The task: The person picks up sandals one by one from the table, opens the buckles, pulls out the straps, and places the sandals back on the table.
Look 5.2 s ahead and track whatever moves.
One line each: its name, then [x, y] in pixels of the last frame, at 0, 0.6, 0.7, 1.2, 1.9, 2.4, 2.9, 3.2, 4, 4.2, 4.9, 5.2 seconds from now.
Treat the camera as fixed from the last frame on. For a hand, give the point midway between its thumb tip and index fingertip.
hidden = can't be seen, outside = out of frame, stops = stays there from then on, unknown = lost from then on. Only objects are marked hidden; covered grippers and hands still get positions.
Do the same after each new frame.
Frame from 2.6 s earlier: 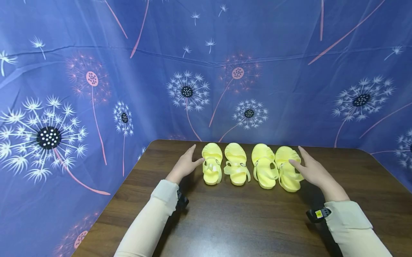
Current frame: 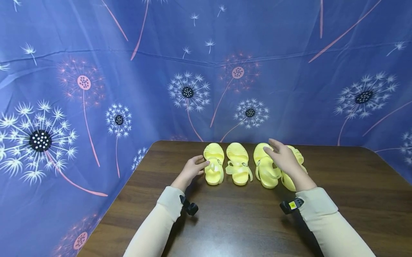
left hand: [209, 159] [211, 161] [212, 162] [213, 166] stops
right hand: [272, 142] [267, 142] [266, 143] [261, 144] [248, 147] [239, 147] [230, 149] [226, 152] [223, 161] [223, 164] [223, 167] [222, 167]

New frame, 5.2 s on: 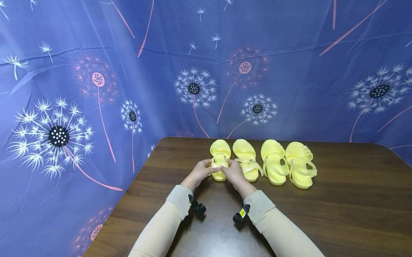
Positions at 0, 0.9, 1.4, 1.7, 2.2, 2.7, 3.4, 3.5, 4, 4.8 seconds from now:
left hand: [221, 165] [220, 169] [220, 170] [220, 170] [221, 171] stops
right hand: [229, 164] [229, 168] [229, 169] [229, 170] [229, 171] stops

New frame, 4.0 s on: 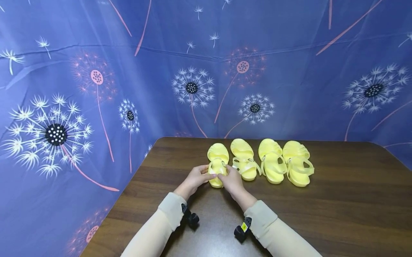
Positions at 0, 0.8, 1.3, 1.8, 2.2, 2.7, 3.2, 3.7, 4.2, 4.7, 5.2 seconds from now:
yellow sandal: [218, 165] [218, 165] [218, 165] [218, 167] [218, 167] [218, 168] [218, 168] [219, 170] [218, 171] stops
right hand: [227, 171] [226, 172] [227, 172] [228, 174] [228, 174] [227, 175] [228, 176] [228, 178] [228, 179] [229, 181] [229, 183]

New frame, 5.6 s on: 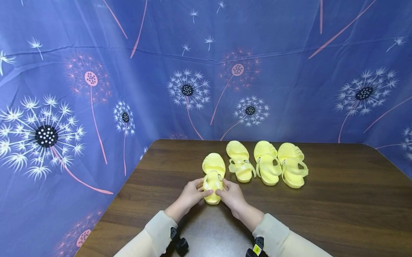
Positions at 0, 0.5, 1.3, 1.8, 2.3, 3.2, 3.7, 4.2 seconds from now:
left hand: [214, 187] [214, 189] [222, 175] [226, 182] [222, 183] stops

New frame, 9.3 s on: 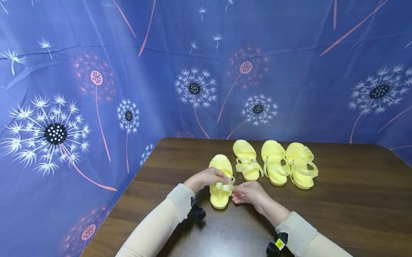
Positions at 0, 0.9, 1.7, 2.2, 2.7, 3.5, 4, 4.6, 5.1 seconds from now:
right hand: [236, 191] [236, 187] [235, 193] [236, 189] [237, 190] [237, 190] [238, 186] [240, 180] [236, 184]

